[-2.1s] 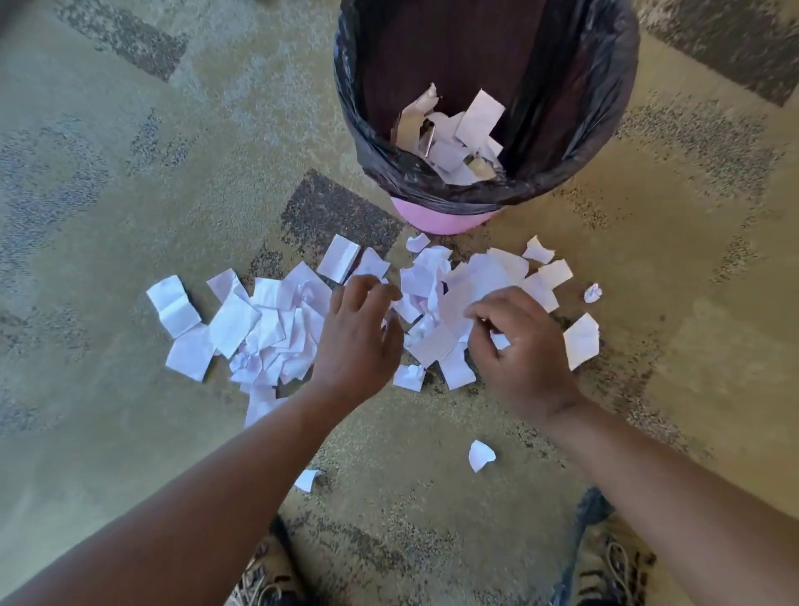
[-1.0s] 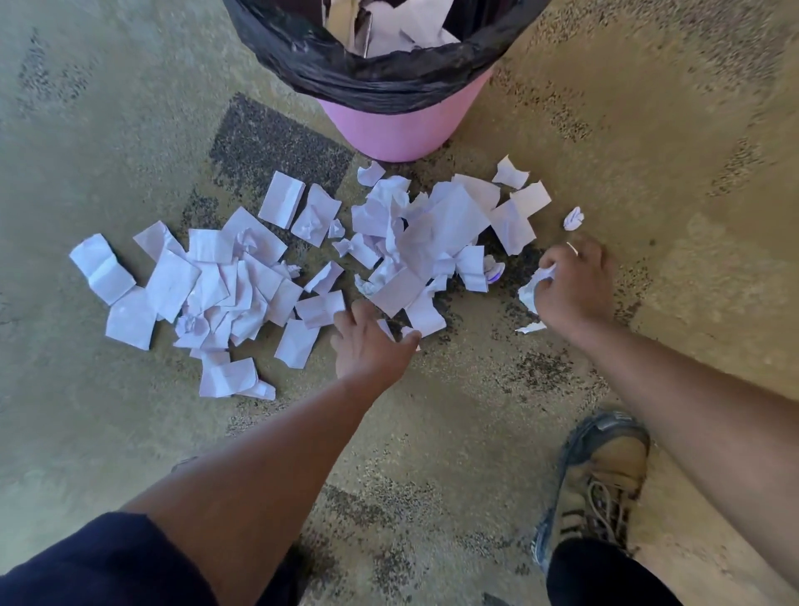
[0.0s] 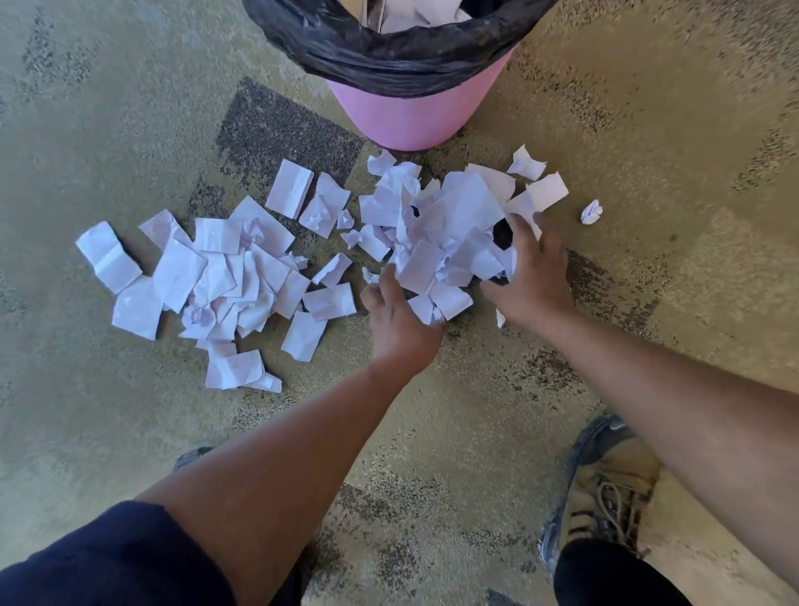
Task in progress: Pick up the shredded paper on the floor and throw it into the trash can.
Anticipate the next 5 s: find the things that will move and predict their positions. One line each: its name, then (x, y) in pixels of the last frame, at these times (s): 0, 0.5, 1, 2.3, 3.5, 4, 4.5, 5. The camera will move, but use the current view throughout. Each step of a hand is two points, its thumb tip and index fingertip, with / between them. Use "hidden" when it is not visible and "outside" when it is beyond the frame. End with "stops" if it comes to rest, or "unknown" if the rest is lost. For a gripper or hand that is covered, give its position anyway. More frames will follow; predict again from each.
bunch of white paper scraps: (447, 277) (436, 305) (426, 301) (414, 318) outside outside hidden hidden
left hand: (441, 322)/(395, 266) (444, 303)/(444, 303) (433, 301)/(435, 302) (421, 316)/(413, 318) outside outside (253, 307)/(215, 268) (283, 425)/(250, 352)
right hand: (484, 289)/(504, 237) (429, 317)/(425, 295) (438, 324)/(430, 288) (512, 353)/(523, 344) outside outside (339, 305)/(328, 272) (316, 352)/(308, 271)

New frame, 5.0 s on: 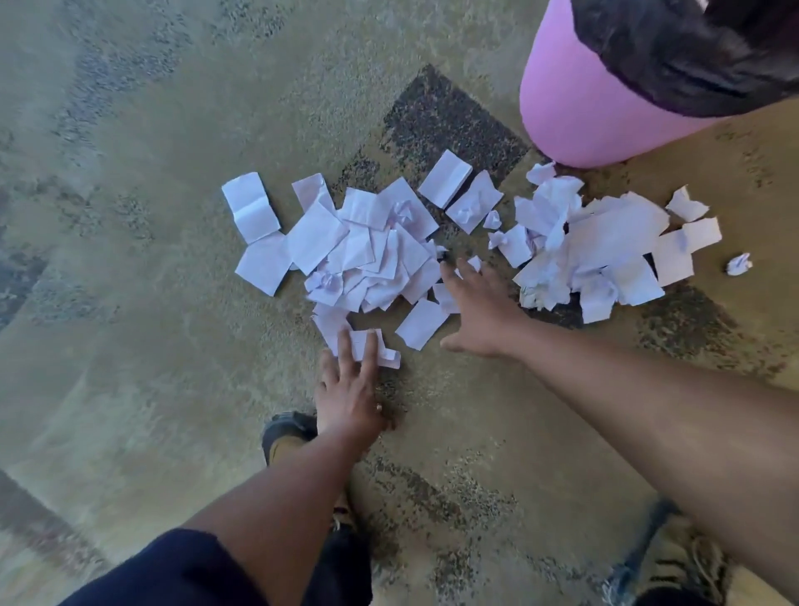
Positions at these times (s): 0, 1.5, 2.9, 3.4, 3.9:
bunch of white paper scraps: (365, 252) (400, 267) outside (740, 8) (740, 8)
left hand: (382, 408)/(370, 328) (419, 309)/(419, 261) outside outside (598, 256)/(598, 183)
right hand: (440, 343)/(446, 262) (417, 290)/(412, 284) outside outside (718, 241)/(731, 221)

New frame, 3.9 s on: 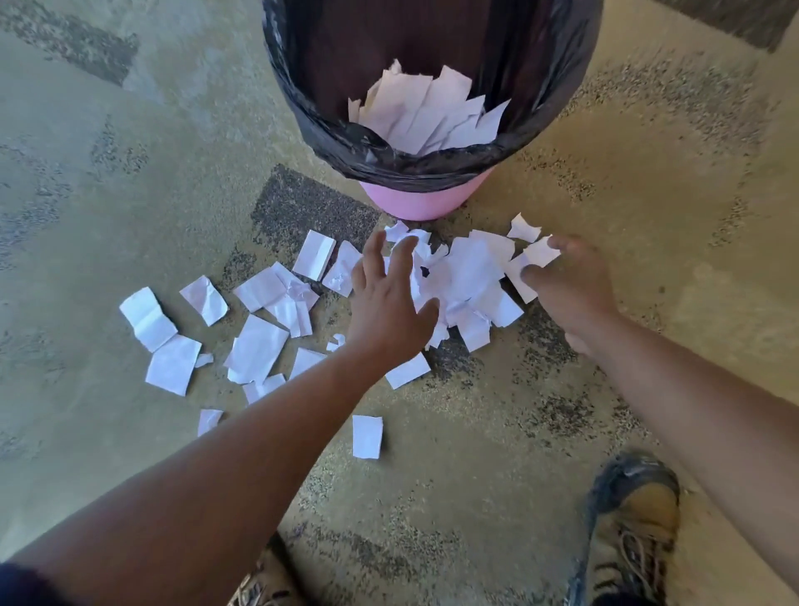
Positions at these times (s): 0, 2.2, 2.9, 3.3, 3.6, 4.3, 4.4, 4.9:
bunch of white paper scraps: (464, 277) (421, 0) (423, 108) stops
bunch of white paper scraps: hidden (432, 298) (432, 298) (437, 300) (434, 300) (442, 320) stops
left hand: (430, 302)/(410, 243) (385, 24)/(402, 18) (405, 186)/(391, 156) (390, 318)/(382, 277) (400, 319)/(406, 233) (386, 296)/(411, 285) (387, 295)/(412, 288) (380, 279)/(392, 268)
right hand: (526, 266)/(538, 245) (431, 11)/(429, 11) (514, 190)/(499, 190) (454, 260)/(477, 217) (424, 292)/(429, 237) (499, 272)/(486, 266) (498, 281)/(485, 273) (473, 302)/(486, 306)

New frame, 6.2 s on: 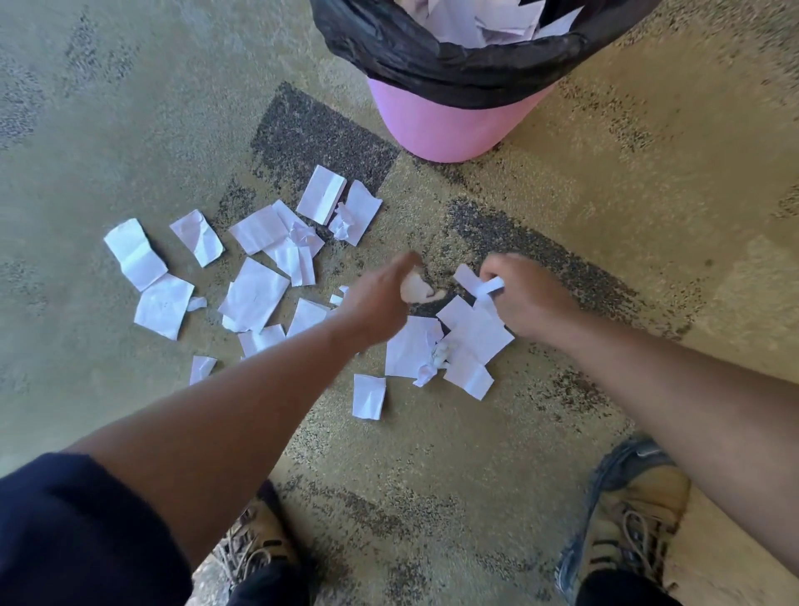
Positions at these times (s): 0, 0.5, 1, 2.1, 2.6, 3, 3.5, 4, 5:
bunch of white paper scraps: (452, 322) (447, 338) (447, 342) (496, 86) outside (468, 1) (468, 1) (468, 1) hidden
bunch of white paper scraps: hidden (310, 344) (310, 344) (310, 344) (310, 344) (310, 344) (310, 344) (447, 339) (333, 332)
left hand: (393, 295)/(419, 267) (405, 358)/(416, 302) (404, 362)/(421, 334) (481, 9)/outside (444, 7)/outside (415, 91)/(442, 45) (416, 339)/(406, 290) (428, 349)/(435, 335) (326, 369)/(246, 319)
right hand: (501, 290)/(489, 283) (465, 362)/(487, 315) (475, 360)/(478, 322) outside outside outside (489, 325)/(520, 284) (440, 350)/(456, 345) (354, 320)/(354, 302)

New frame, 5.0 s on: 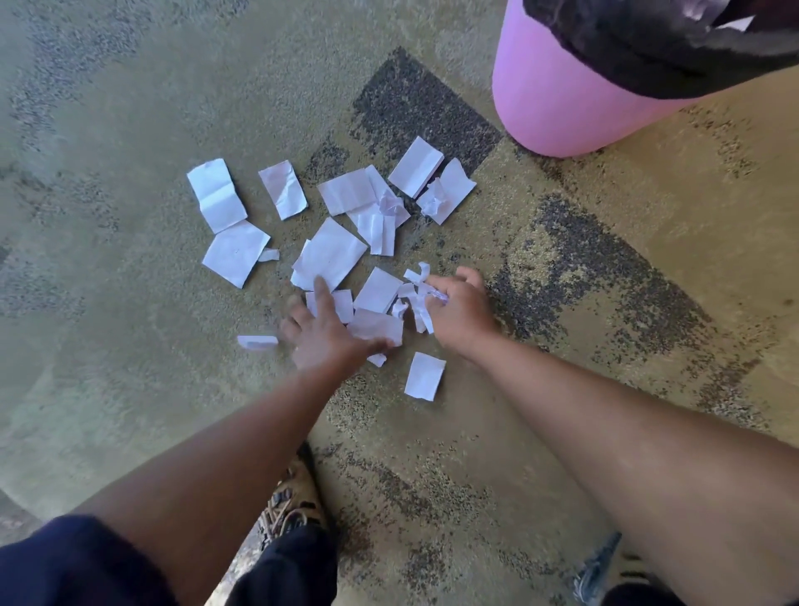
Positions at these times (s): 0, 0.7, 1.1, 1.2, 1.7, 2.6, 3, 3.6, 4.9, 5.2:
bunch of white paper scraps: (406, 306) (387, 315) (412, 285) (439, 247) outside outside outside hidden hidden hidden
bunch of white paper scraps: (360, 215) (360, 215) (360, 215) (360, 215) (360, 215) (360, 215) (360, 215) (354, 212) (337, 222) (341, 224)
left hand: (392, 342)/(318, 279) (382, 325)/(386, 298) (409, 298)/(407, 260) (431, 265)/(427, 219) outside outside (289, 210)/(216, 175) (291, 239)/(255, 196) (294, 223)/(288, 211) (297, 222)/(294, 206)
right hand: (430, 298)/(428, 281) (393, 319)/(378, 300) (416, 287)/(407, 267) (436, 258)/(430, 232) outside outside (485, 195)/(476, 170) (402, 211)/(422, 139) (377, 226)/(354, 175) (381, 240)/(363, 199)

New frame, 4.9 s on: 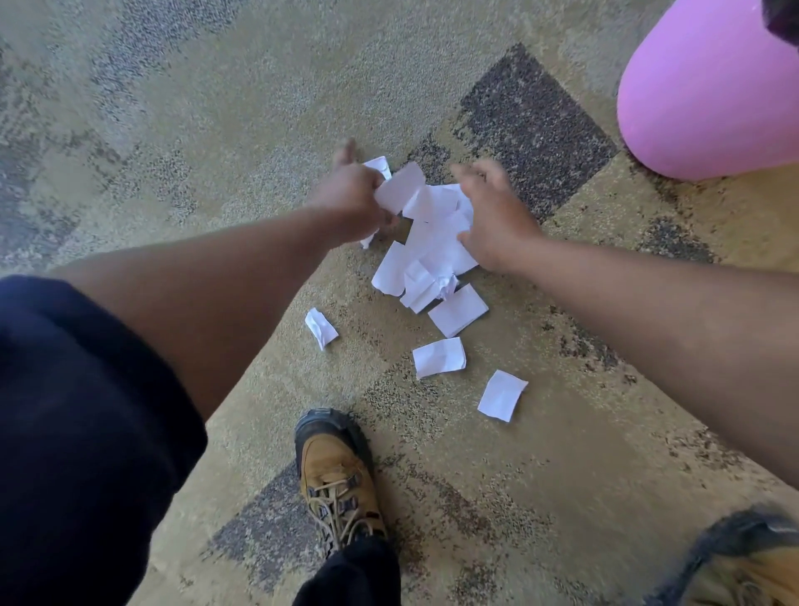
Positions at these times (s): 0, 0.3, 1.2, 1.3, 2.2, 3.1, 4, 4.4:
bunch of white paper scraps: (424, 225) (426, 227) (430, 246) (433, 250) (600, 212) outside outside hidden
left hand: (385, 224)/(379, 210) (389, 223)/(386, 206) (423, 288)/(409, 258) (418, 291)/(418, 278) (543, 225)/(533, 238) outside (395, 296)/(376, 251) (341, 334)/(334, 315)
right hand: (474, 235)/(456, 179) (475, 249)/(458, 204) (463, 258)/(462, 221) (460, 268)/(462, 238) (618, 254)/(653, 257) outside (560, 338)/(553, 317) (505, 383)/(503, 372)

